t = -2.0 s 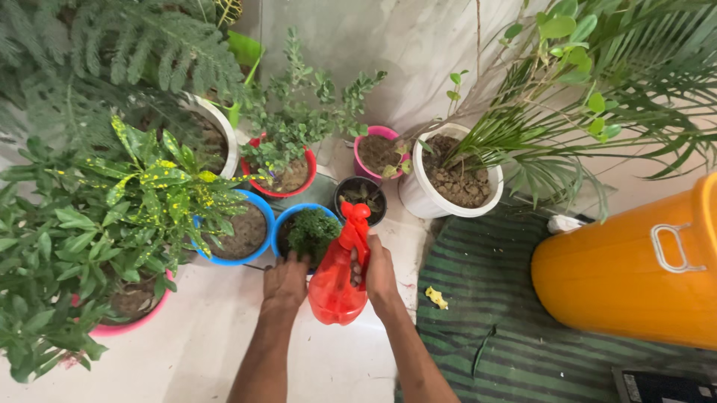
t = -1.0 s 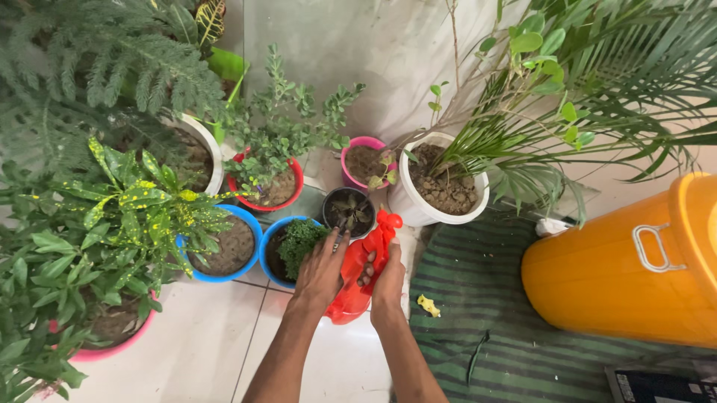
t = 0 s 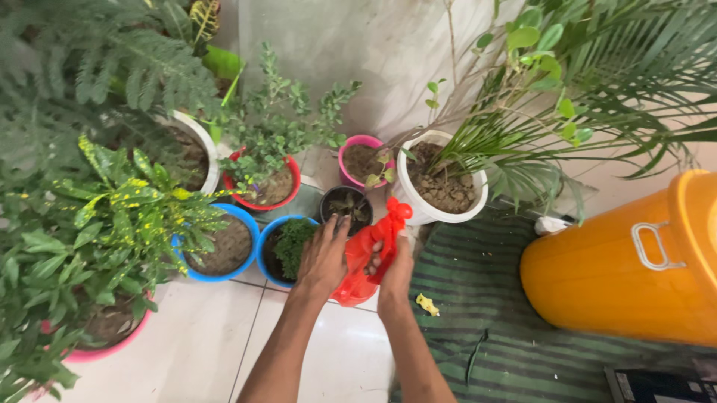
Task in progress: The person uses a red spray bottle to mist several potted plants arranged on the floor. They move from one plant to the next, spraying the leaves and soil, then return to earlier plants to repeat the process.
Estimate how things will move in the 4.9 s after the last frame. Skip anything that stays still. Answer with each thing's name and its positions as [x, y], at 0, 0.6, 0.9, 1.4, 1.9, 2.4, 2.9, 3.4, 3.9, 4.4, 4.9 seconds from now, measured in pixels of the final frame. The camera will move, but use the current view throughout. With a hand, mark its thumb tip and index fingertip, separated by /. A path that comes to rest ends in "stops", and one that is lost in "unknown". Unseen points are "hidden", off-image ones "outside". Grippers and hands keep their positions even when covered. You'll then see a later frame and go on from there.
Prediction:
red pump spray bottle: [365, 257] [373, 246] [374, 239] [384, 240] [401, 250] [382, 242] [345, 241] [323, 229] [290, 231] [238, 248] [232, 242]
left hand: [339, 254]/[345, 218] [351, 275]/[352, 222] [356, 274]/[351, 215] [356, 270]/[355, 218] [361, 270]/[363, 220] [359, 263]/[358, 214] [304, 248]/[298, 196] [281, 237]/[268, 187] [232, 230]/[182, 183] [187, 218]/[144, 200] [155, 168]/[138, 154]
right hand: [405, 231]/[380, 247] [405, 219]/[377, 236] [405, 216]/[376, 236] [425, 215]/[393, 232] [448, 224]/[417, 238] [417, 219]/[394, 238] [363, 209]/[343, 237] [340, 202]/[319, 234] [297, 204]/[288, 241] [254, 201]/[243, 248] [251, 201]/[237, 244]

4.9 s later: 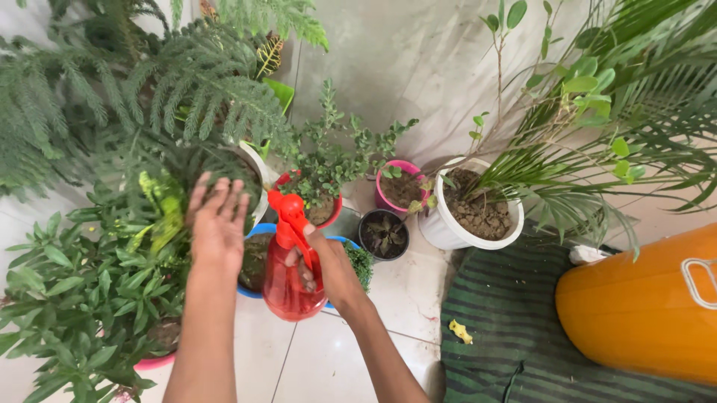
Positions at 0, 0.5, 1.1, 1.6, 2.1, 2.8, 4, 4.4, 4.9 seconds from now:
red pump spray bottle: [292, 264] [293, 268] [284, 278] [279, 270] [282, 278] [319, 270] [303, 330] [272, 348] [279, 330]
left hand: [222, 190]/[207, 176] [250, 193]/[221, 143] [250, 222]/[226, 195] [200, 195]/[182, 190] [201, 188]/[150, 189] [307, 205]/[308, 180] [228, 275]/[214, 258] [201, 274]/[183, 260] [250, 255]/[234, 271]
right hand: [313, 226]/[295, 265] [310, 231]/[297, 273] [295, 242]/[286, 284] [302, 235]/[286, 278] [300, 237]/[286, 279] [351, 233]/[328, 261] [302, 282]/[307, 319] [247, 311]/[257, 346] [255, 291]/[272, 330]

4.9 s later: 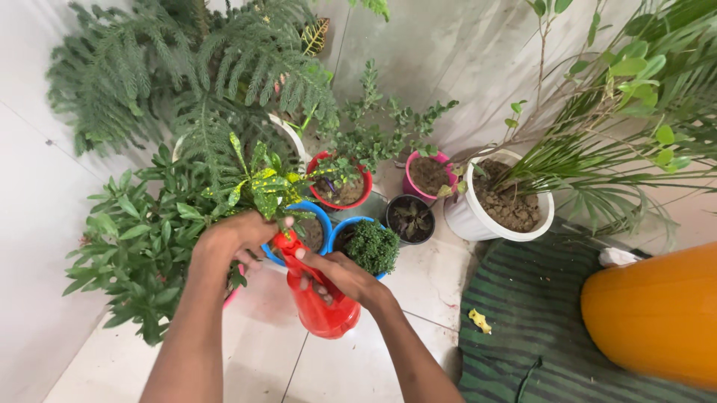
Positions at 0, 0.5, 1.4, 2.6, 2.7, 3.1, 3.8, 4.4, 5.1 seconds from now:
red pump spray bottle: [317, 289] [336, 254] [354, 252] [338, 264] [338, 264] [342, 268] [345, 252] [350, 263] [346, 254]
left hand: [291, 220]/[274, 235] [323, 164]/[332, 170] [356, 187]/[343, 190] [332, 219]/[312, 210] [332, 219]/[314, 208] [334, 203]/[319, 185] [348, 195]/[334, 174] [338, 178]/[328, 154] [352, 205]/[340, 187]
right hand: [299, 250]/[309, 289] [337, 231]/[340, 261] [351, 228]/[357, 249] [329, 249]/[330, 251] [328, 249]/[332, 247] [336, 253]/[335, 252] [342, 234]/[348, 246] [341, 248]/[345, 256] [345, 233]/[352, 248]

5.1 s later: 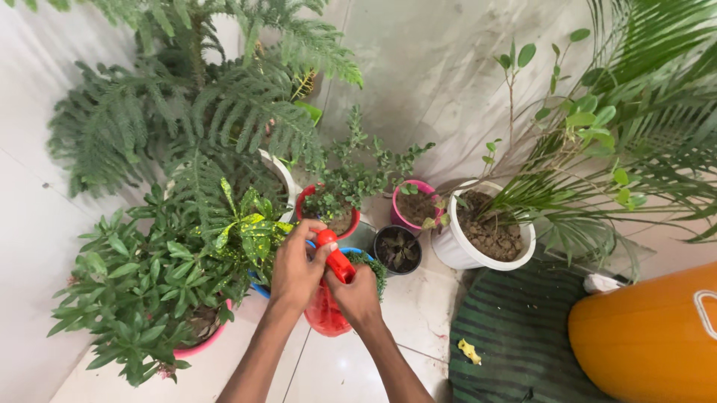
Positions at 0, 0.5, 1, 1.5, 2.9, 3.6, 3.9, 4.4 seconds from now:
red pump spray bottle: [329, 291] [334, 307] [332, 303] [329, 296] [333, 297] [333, 292] stops
left hand: [334, 244]/[322, 227] [304, 203]/[306, 192] [302, 223]/[308, 220] [308, 236]/[309, 254] [292, 198]/[290, 212] [325, 237]/[318, 252] [300, 197]/[303, 215] [315, 247]/[309, 265]
right hand: [328, 270]/[335, 284] [323, 291]/[325, 289] [321, 287]/[325, 282] [325, 286]/[324, 286] [323, 283]/[329, 279] [330, 280]/[334, 282] stops

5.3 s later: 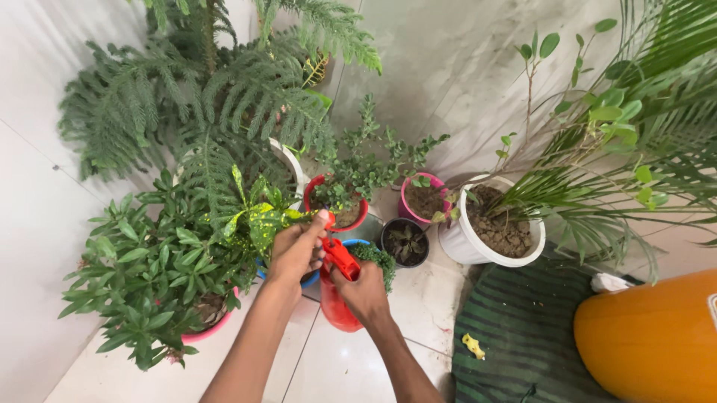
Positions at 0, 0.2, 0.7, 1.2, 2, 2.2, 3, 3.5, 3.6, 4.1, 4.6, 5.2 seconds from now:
left hand: [323, 213]/[320, 236] [326, 234]/[316, 255] [303, 190]/[311, 208] [314, 200]/[317, 235] [313, 188]/[320, 213] [320, 186]/[324, 208] [338, 212]/[336, 229] [338, 215]/[334, 237] [340, 227]/[332, 250] [339, 211]/[335, 228] [336, 198]/[335, 220] [337, 229]/[330, 249]

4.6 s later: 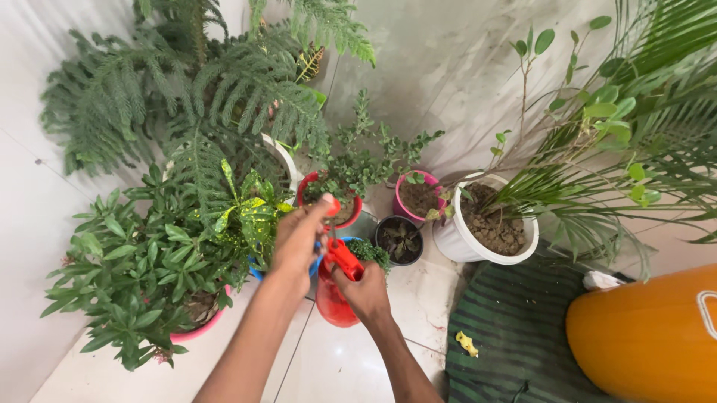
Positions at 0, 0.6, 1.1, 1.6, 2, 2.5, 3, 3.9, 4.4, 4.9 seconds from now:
red pump spray bottle: [338, 283] [333, 274] [319, 308] [284, 326] [306, 317] [335, 311] [346, 320] [299, 273] [322, 269] [334, 299]
left hand: [327, 197]/[327, 218] [329, 228]/[322, 248] [248, 282]/[247, 266] [190, 307]/[189, 283] [228, 292]/[215, 286] [283, 278]/[271, 275] [291, 286]/[282, 258] [277, 229]/[246, 197] [304, 232]/[293, 218] [324, 241]/[314, 217]
right hand: [333, 268]/[335, 276] [333, 263]/[335, 272] [319, 260]/[326, 298] [282, 277]/[296, 311] [306, 273]/[318, 310] [349, 264]/[350, 302] [353, 269]/[354, 307] [343, 228]/[324, 265] [363, 231]/[340, 256] [378, 249]/[359, 277]

